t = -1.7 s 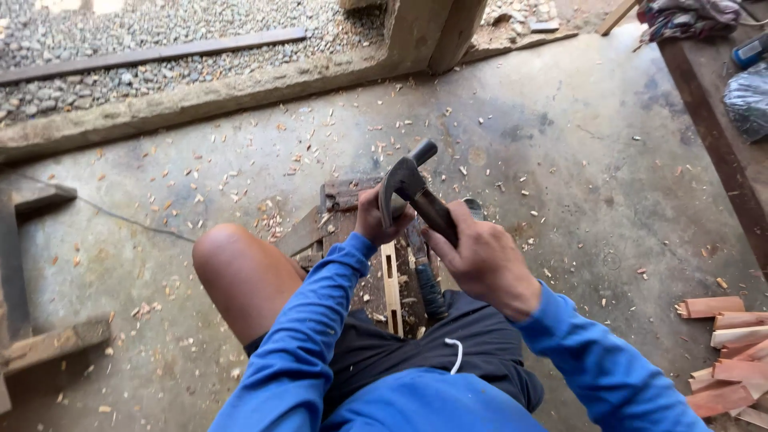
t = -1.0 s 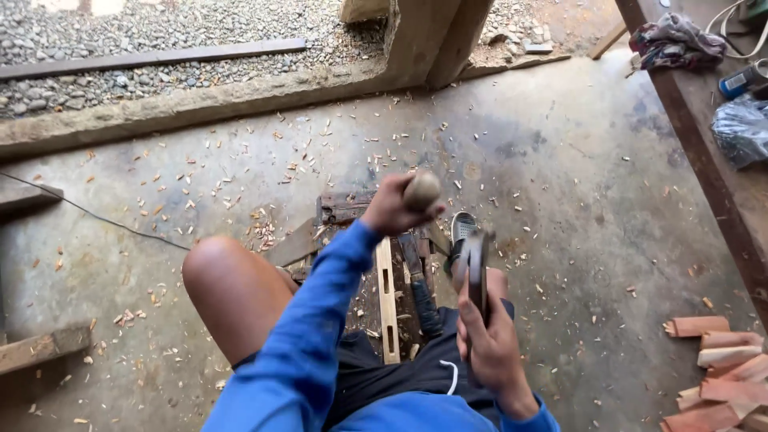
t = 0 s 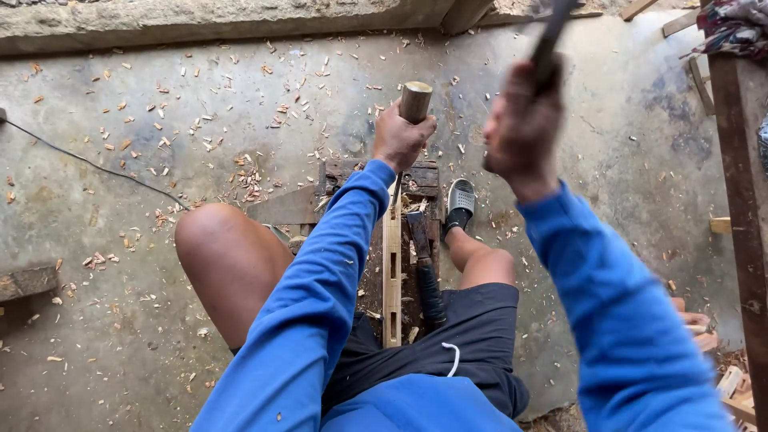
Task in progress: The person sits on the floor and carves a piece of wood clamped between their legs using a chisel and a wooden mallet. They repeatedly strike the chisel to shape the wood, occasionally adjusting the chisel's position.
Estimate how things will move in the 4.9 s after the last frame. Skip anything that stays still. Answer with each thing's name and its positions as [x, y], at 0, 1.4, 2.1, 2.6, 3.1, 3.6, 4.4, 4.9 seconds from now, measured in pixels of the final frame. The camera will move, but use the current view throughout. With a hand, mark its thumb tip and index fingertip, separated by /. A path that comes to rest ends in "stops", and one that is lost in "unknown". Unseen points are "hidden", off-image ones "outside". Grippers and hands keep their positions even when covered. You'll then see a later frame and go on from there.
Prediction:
claw hammer: [546, 54] [464, 265] [418, 331] [437, 297] [457, 285] [457, 313] [455, 305] [462, 359]
chisel with plain wooden handle: [410, 115] [362, 206] [369, 194] [372, 192] [401, 277] [407, 297] [403, 297] [393, 293]
left hand: [434, 118]/[424, 115] [391, 203]/[358, 187] [388, 195]/[366, 172] [398, 195]/[368, 181] [418, 296]/[427, 282] [404, 313]/[432, 296] [426, 312]/[423, 302] [421, 301]/[413, 298]
right hand: [521, 71]/[515, 80] [446, 284]/[450, 281] [430, 354]/[434, 333] [438, 322]/[441, 317] [450, 306]/[442, 303] [448, 326]/[441, 330] [450, 322]/[440, 320] [452, 354]/[466, 333]

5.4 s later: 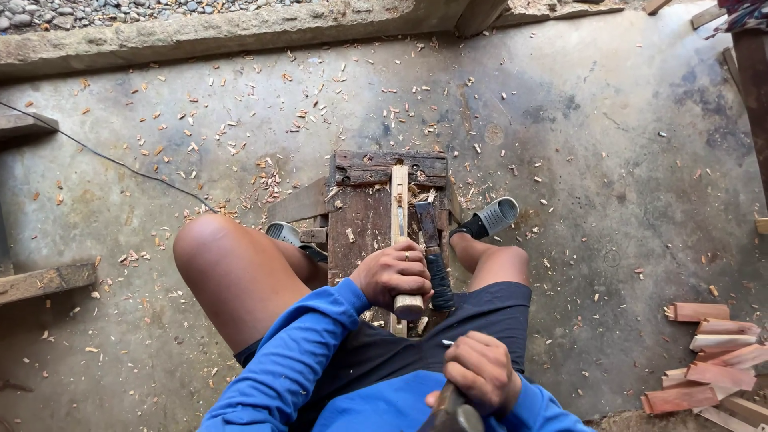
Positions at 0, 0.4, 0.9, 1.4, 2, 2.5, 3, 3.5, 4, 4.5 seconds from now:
claw hammer: [454, 408] [431, 347] [440, 302] [454, 319] [460, 363] [441, 415] [424, 319] [417, 357] [421, 309] [412, 335]
chisel with plain wooden handle: [407, 288] [408, 282] [376, 210] [403, 273] [410, 271] [411, 271] [410, 269] [408, 269] [407, 267] [412, 249]
left hand: [430, 295]/[427, 289] [419, 298]/[428, 291] [405, 217]/[398, 213] [414, 292]/[424, 278] [422, 286]/[431, 273] [422, 284]/[432, 273] [420, 283]/[429, 275] [418, 277]/[428, 270] [418, 274]/[423, 269] [431, 250]/[426, 242]
right hand: [430, 380]/[447, 356] [425, 358]/[439, 333] [433, 319]/[449, 310] [439, 332]/[453, 332] [428, 355]/[450, 338] [419, 380]/[446, 359] [431, 328]/[441, 320] [438, 346]/[441, 341] [443, 315]/[442, 314] [415, 340]/[430, 327]

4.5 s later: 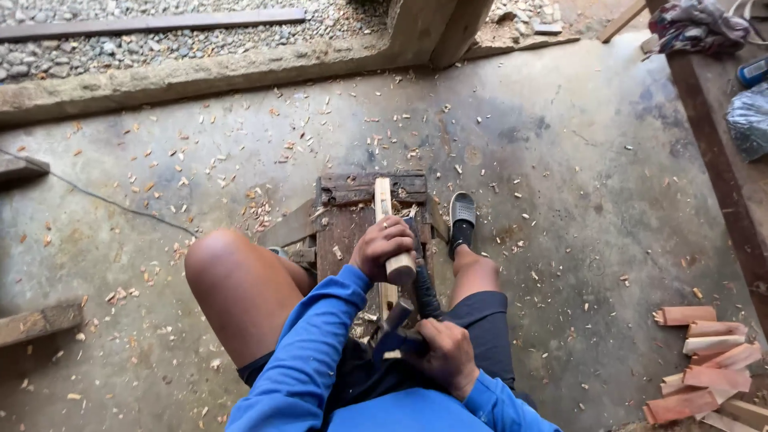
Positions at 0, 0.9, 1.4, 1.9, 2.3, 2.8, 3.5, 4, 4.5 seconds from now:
claw hammer: [403, 340] [403, 324] [394, 330] [392, 338] [414, 318] [429, 308] [425, 307] [428, 306] [483, 208]
chisel with plain wooden handle: [397, 254] [370, 154] [373, 154] [362, 168] [377, 159] [364, 146] [381, 155] [374, 165] [395, 195]
left hand: [415, 254]/[410, 247] [395, 153]/[377, 128] [395, 185]/[382, 150] [375, 185]/[367, 160] [394, 176]/[384, 154] [389, 148]/[376, 135] [403, 164]/[393, 144] [400, 169]/[389, 160] [413, 197]/[406, 182]
right hand: [406, 345]/[419, 330] [403, 336]/[419, 323] [404, 353]/[418, 334] [402, 356]/[415, 337] [407, 341]/[423, 334] [416, 330]/[423, 324] [410, 328]/[417, 324] [412, 324]/[421, 324] [452, 216]/[447, 208]

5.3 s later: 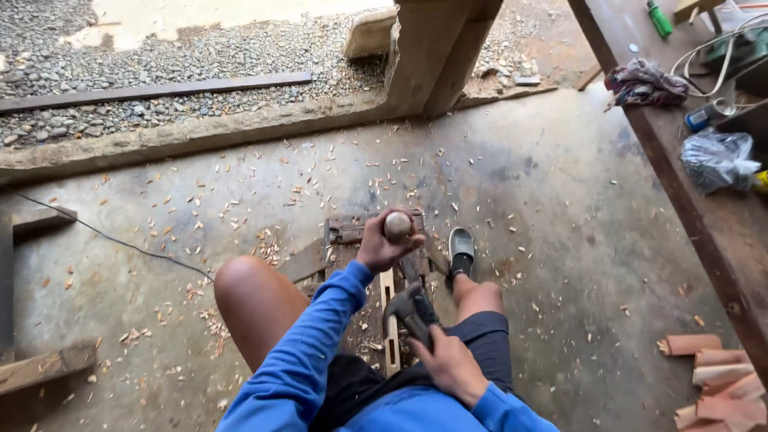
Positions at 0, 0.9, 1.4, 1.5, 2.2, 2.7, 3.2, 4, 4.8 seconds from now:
claw hammer: [415, 322] [420, 323] [444, 312] [440, 313] [433, 307] [441, 282] [409, 207] [404, 218] [396, 318]
chisel with plain wooden handle: [396, 230] [357, 174] [370, 195] [372, 194] [375, 200] [384, 206] [377, 209] [376, 210] [402, 201]
left hand: [422, 239]/[413, 220] [388, 187]/[360, 162] [400, 197]/[391, 192] [400, 197]/[392, 192] [401, 202]/[393, 199] [406, 205]/[398, 197] [403, 206]/[389, 187] [401, 205]/[393, 188] [427, 202]/[420, 201]
right hand: [416, 330]/[424, 316] [418, 344]/[437, 345] [439, 327]/[443, 332] [435, 327]/[440, 334] [428, 321]/[432, 328] [435, 290]/[442, 274] [410, 232]/[430, 228] [405, 239]/[424, 226] [399, 336]/[418, 329]

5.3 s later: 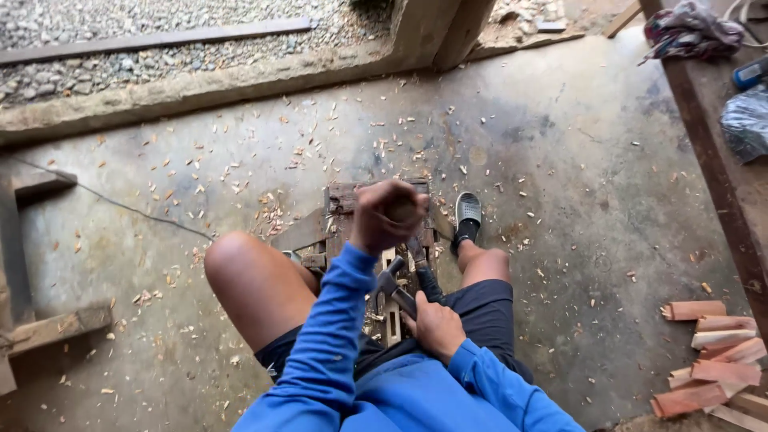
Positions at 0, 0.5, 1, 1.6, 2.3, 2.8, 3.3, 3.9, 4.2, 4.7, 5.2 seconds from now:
claw hammer: [401, 296] [463, 291] [476, 297] [489, 303] [486, 311] [482, 303] [479, 304] [478, 301] [477, 299] [515, 208] [535, 163]
chisel with plain wooden handle: [398, 211] [366, 223] [365, 232] [363, 244] stops
wide chisel with black wrapped handle: [424, 270] [424, 270] [424, 270] [422, 258] [357, 145] [383, 152] [387, 158] [395, 164] [400, 174] [395, 175] [390, 184]
left hand: [422, 192]/[412, 189] [364, 190]/[346, 191] [417, 224]/[384, 200] [428, 274]/[444, 264] [378, 133]/[366, 125] [420, 159]/[416, 149] [426, 168]/[420, 156] [430, 174]/[423, 161] [432, 183]/[427, 169] [422, 182]/[415, 171] [417, 191]/[409, 181]
right hand: [404, 307]/[421, 299] [449, 310]/[457, 313] [461, 303]/[463, 316] [476, 306]/[475, 314] [476, 311]/[476, 320] [472, 310]/[474, 320] [469, 309]/[471, 319] [469, 309]/[470, 318] [466, 308]/[468, 316] [475, 246]/[478, 228] [444, 206]/[459, 193]

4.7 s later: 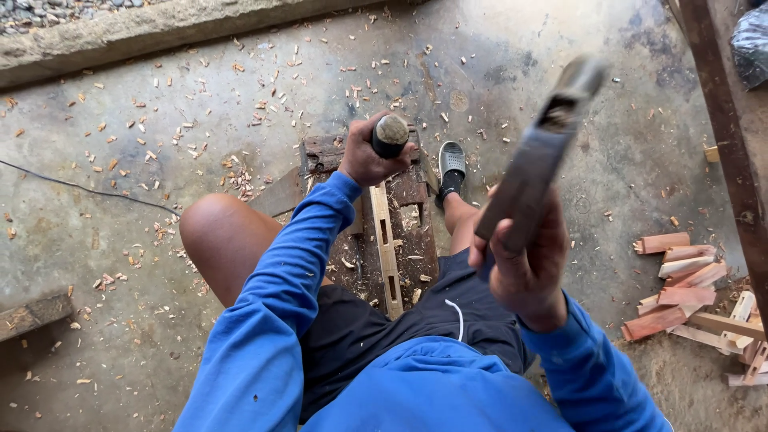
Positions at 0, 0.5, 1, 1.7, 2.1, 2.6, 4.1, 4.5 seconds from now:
claw hammer: [534, 174] [580, 120] [432, 199] [451, 220] [678, 223] [407, 170] [458, 265] [455, 254]
wide chisel with black wrapped handle: [388, 142] [381, 151] [366, 111] [384, 150] [376, 154] [376, 158] [359, 146] [359, 149]
left hand: [410, 146]/[402, 134] [404, 157]/[394, 146] [391, 118]/[387, 106] [406, 154]/[401, 143] [397, 157]/[392, 150] [405, 158]/[400, 137] [386, 140]/[375, 133] [382, 137]/[375, 132]
right hand: [490, 220]/[489, 199] [466, 180]/[476, 161] [426, 236]/[427, 235] [446, 244]/[438, 238] [525, 246]/[525, 190] [407, 203]/[433, 191] [453, 282]/[443, 287] [450, 270]/[443, 274]

